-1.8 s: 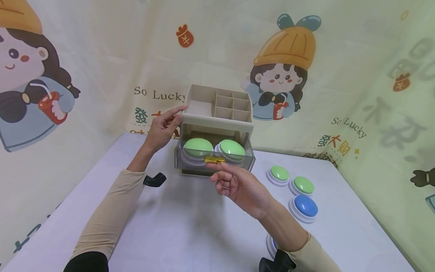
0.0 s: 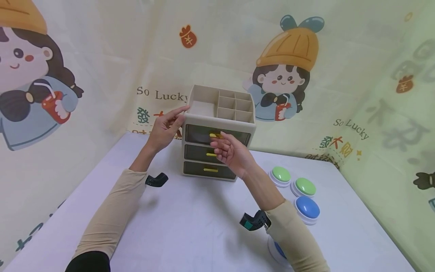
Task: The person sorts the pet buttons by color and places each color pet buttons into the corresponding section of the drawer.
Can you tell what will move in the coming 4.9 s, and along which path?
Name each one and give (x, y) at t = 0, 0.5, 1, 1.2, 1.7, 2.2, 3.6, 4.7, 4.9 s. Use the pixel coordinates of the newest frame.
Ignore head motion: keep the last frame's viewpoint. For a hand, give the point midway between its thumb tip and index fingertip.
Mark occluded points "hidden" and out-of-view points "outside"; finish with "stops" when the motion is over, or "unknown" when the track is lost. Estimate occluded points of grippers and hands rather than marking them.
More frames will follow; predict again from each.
translucent drawer with gold handle: (212, 155) (212, 155) (212, 155) (212, 155) (214, 155) (214, 156) (212, 175) stops
right hand: (216, 136) (207, 152) (207, 160) (206, 163) (211, 157) (212, 157) (209, 186) (204, 210) (210, 210)

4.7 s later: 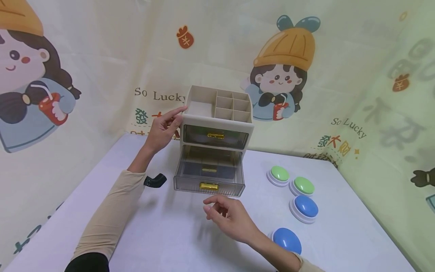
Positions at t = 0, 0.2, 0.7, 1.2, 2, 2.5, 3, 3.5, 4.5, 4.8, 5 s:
right hand: (202, 210) (208, 210) (231, 211) (244, 208) (252, 210) (261, 205) (274, 198) (292, 192) (308, 187) stops

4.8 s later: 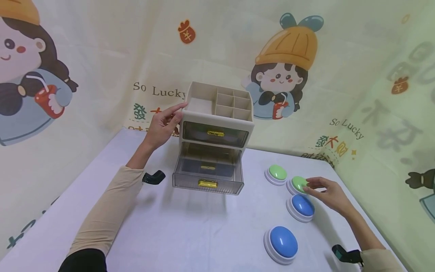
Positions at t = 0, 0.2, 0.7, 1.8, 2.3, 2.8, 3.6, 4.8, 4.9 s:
green pet button: (298, 185) (298, 185) (298, 185) (300, 185) (301, 184) (307, 181) (303, 186) (292, 179) (290, 179)
right hand: (308, 187) (309, 186) (307, 185) (302, 186) (305, 184) (312, 181) (308, 186) (295, 181) (293, 181)

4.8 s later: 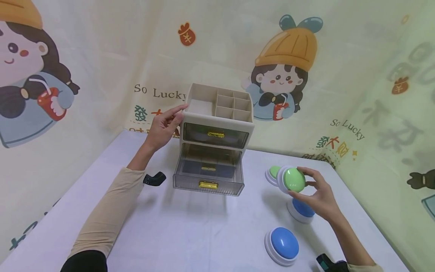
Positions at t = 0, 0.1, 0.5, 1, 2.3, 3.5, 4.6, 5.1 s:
green pet button: (292, 180) (290, 180) (283, 176) (277, 170) (251, 158) (220, 160) (198, 165) (195, 170)
right hand: (296, 182) (293, 181) (287, 179) (280, 173) (256, 160) (222, 161) (198, 165) (196, 162)

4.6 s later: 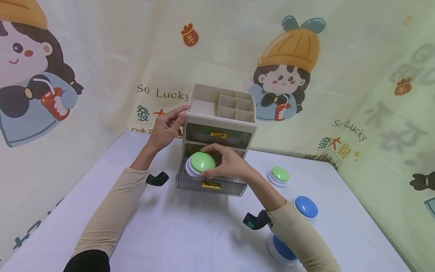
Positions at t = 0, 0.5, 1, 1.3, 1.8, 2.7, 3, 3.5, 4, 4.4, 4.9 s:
right hand: (200, 165) (199, 162) (207, 154) (213, 156) (227, 160) (251, 154) (257, 150) (262, 149) (271, 152) (274, 158) (274, 166)

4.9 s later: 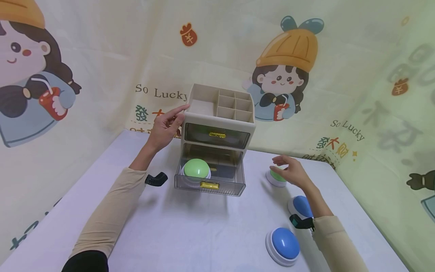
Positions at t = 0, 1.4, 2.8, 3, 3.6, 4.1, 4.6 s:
green pet button: (277, 176) (277, 175) (282, 162) (281, 162) (279, 164) (276, 164) (271, 164)
right hand: (273, 165) (276, 173) (281, 159) (280, 159) (278, 161) (275, 163) (269, 162)

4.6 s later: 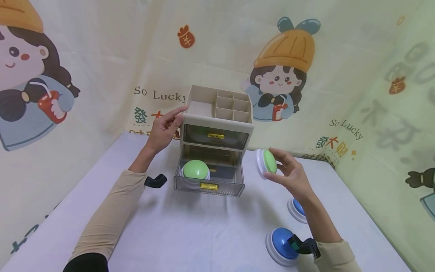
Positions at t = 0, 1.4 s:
green pet button: (266, 163) (235, 163)
right hand: (268, 162) (233, 163)

